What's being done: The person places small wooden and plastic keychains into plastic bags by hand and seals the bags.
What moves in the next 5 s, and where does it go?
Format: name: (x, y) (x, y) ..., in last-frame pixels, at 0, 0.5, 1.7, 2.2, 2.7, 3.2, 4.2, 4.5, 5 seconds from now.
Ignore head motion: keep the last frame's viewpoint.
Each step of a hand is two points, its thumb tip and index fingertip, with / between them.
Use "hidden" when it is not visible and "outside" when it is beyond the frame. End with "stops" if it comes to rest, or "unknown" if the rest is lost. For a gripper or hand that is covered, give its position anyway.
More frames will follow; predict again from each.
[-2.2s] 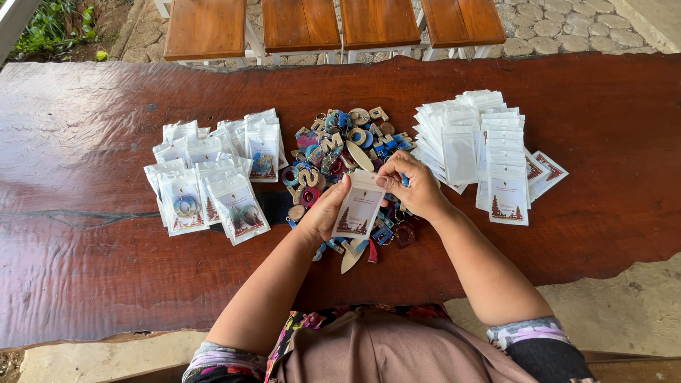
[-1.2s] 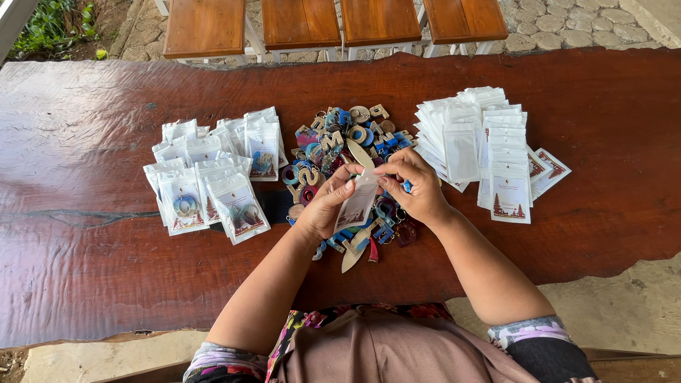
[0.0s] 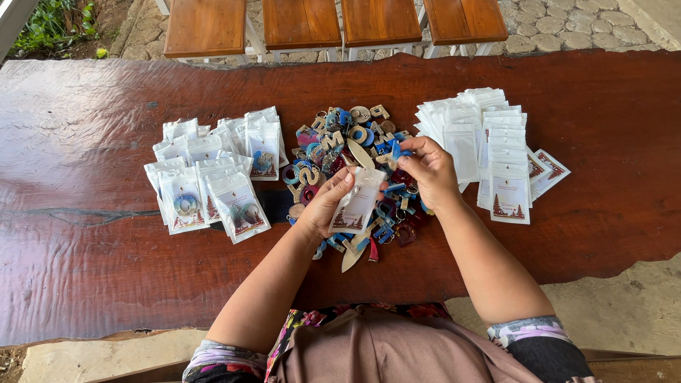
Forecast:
blue and wood Y-shaped keychain: (396, 152) (384, 168) (376, 190) (368, 197) (367, 202) (365, 204) (368, 207) (368, 212) (356, 205)
left hand: (355, 175)/(366, 173) (354, 177)/(366, 174) (363, 184)/(372, 180) (358, 179)/(366, 178) (360, 180)/(368, 178) (361, 183)/(371, 177) (375, 186)/(373, 188) (365, 179)/(371, 192) (339, 170)/(356, 175)
right hand: (398, 158)/(399, 146) (385, 173)/(389, 151) (382, 186)/(374, 181) (365, 200)/(371, 188) (368, 200)/(374, 195) (367, 204)/(376, 202) (370, 187)/(377, 184) (367, 182)/(369, 184) (362, 193)/(359, 181)

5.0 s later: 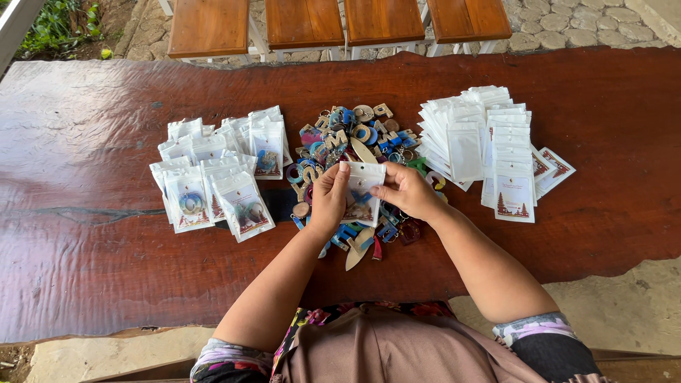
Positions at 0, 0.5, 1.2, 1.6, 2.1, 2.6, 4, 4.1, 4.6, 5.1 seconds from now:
white printed plastic bag: (363, 194) (335, 147) (263, 152) stops
blue and wood Y-shaped keychain: (361, 202) (336, 161) (265, 159) stops
blue letter B keychain: hidden hidden hidden (356, 199) (358, 195) (374, 165) (371, 166) (372, 166) (369, 165) (365, 172)
left hand: (343, 168)/(360, 172) (365, 187)/(351, 168) (322, 166)/(297, 142) (319, 164)/(305, 141) (333, 163)/(340, 156) (364, 172)/(369, 171) (362, 171)/(361, 154) (363, 172)/(363, 157) (360, 169)/(359, 157) (354, 166)/(356, 156)
right hand: (366, 190)/(363, 179) (348, 149)/(349, 146) (279, 141)/(282, 142) (361, 161)/(359, 162) (355, 204)/(365, 189) (372, 179)/(379, 153) (387, 168)/(378, 153) (386, 169)/(375, 151) (385, 166)/(378, 159) (371, 179)/(370, 163)

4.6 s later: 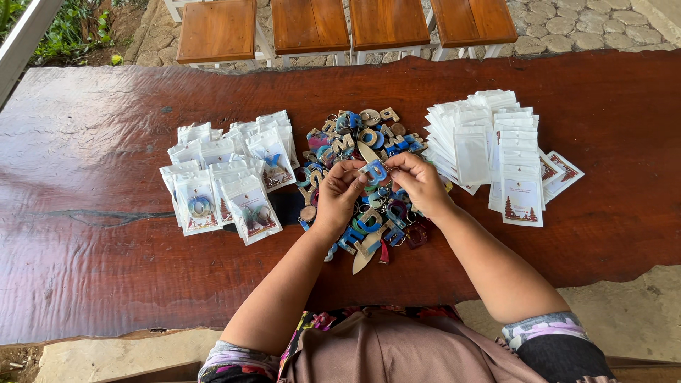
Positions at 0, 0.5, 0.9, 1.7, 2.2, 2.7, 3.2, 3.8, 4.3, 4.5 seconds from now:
blue letter B keychain: (376, 171) (371, 178) (374, 171) (378, 174) (384, 182) (400, 166) hidden hidden hidden hidden
white printed plastic bag: (471, 156) (471, 156) (471, 156) (471, 156) (471, 156) (471, 156) (472, 135) (411, 161) (369, 193) (378, 201)
left hand: (367, 175)/(366, 164) (361, 172)/(363, 162) (362, 173)/(358, 159) (367, 177)/(368, 168) (373, 181)/(375, 174) (371, 182)/(369, 183) (379, 190)/(379, 192) (367, 179)/(372, 180) (349, 170)/(366, 167) (355, 178)/(372, 161)
right hand: (392, 172)/(385, 165) (378, 185)/(377, 169) (377, 178)/(380, 168) (387, 176)/(383, 164) (386, 175)/(381, 167) (399, 169)/(392, 151) (447, 145)/(468, 155) (424, 151)/(426, 149) (381, 182)/(387, 189) (383, 188)/(390, 195)

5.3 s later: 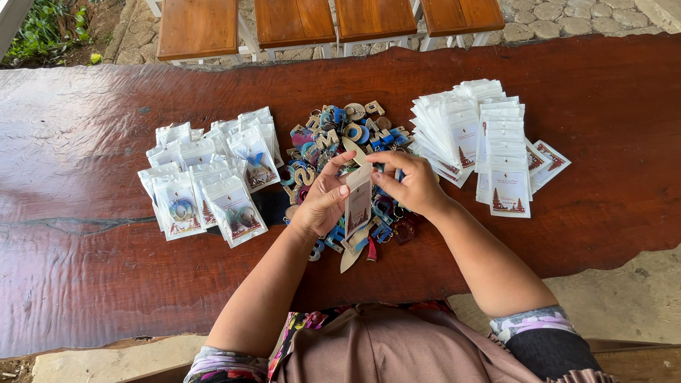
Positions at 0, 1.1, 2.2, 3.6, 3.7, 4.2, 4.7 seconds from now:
blue letter B keychain: hidden (389, 161) (374, 188) (362, 213) (362, 214) (356, 203) (361, 201)
white printed plastic bag: (359, 201) (354, 204) (358, 218) (357, 214) (359, 214) (354, 196) (360, 192)
left hand: (348, 189)/(352, 154) (350, 181)/(357, 158) (365, 199)/(371, 167) (355, 194)/(364, 167) (356, 194)/(365, 167) (336, 177)/(351, 158) (341, 167)/(350, 164)
right hand: (372, 173)/(366, 158) (387, 165)/(380, 148) (373, 195)/(370, 180) (364, 208)/(368, 204) (364, 209)/(370, 206) (364, 185)/(372, 143) (371, 170)/(374, 175)

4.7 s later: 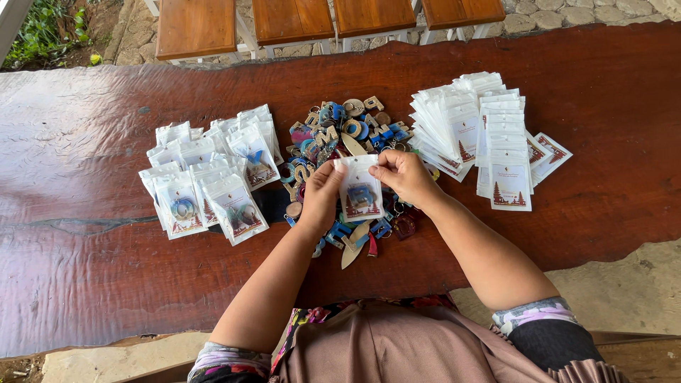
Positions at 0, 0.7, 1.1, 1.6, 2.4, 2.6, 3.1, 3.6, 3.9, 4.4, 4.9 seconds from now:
blue letter B keychain: (361, 198) (360, 201) (354, 191) (352, 164) (256, 175) stops
white printed plastic bag: (360, 188) (359, 193) (352, 182) (355, 154) (254, 168) stops
blue and wood letter M keychain: (399, 131) (399, 131) (399, 131) (399, 131) (399, 131) (399, 131) (399, 131) (399, 131) (397, 138) (374, 153) (359, 161)
left hand: (340, 164)/(350, 161) (354, 169)/(357, 173) (336, 162)/(341, 164) (349, 176)/(337, 156) (349, 194)/(353, 190) (353, 195)/(356, 187) (357, 180)/(357, 179) (363, 186)/(362, 186) (362, 185)/(362, 187) (358, 177)/(360, 173) (349, 167)/(351, 156)
right hand: (370, 167)/(374, 171) (360, 169)/(366, 177) (353, 199)/(352, 189) (358, 175)/(356, 165) (273, 177)/(286, 182) (281, 172)/(295, 173) (408, 138)/(406, 136) (409, 138)/(399, 123) (398, 146)/(397, 133) (371, 162)/(374, 136) (362, 175)/(359, 141)

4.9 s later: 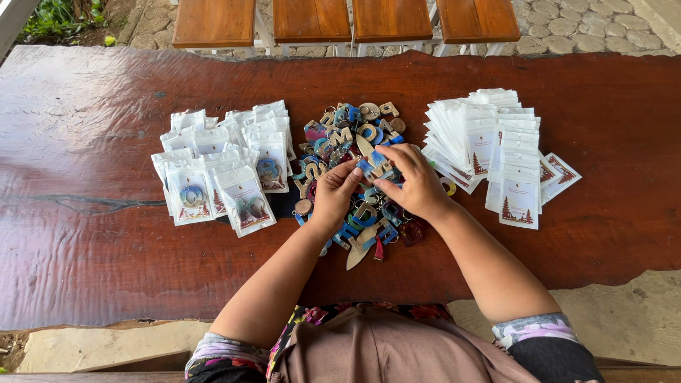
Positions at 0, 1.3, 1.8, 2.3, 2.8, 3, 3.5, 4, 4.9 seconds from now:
blue and wood letter M keychain: (375, 165) (375, 165) (371, 174) (366, 178) (366, 168) (364, 175) (371, 173) (379, 170) (381, 166)
right hand: (375, 179)/(375, 145) (370, 185)/(385, 159) (374, 182)/(374, 173) (370, 187)/(369, 164) (375, 177)/(369, 156) (374, 175)/(369, 159) (382, 168)/(374, 160) (390, 157)/(380, 155) (393, 152)/(388, 161)

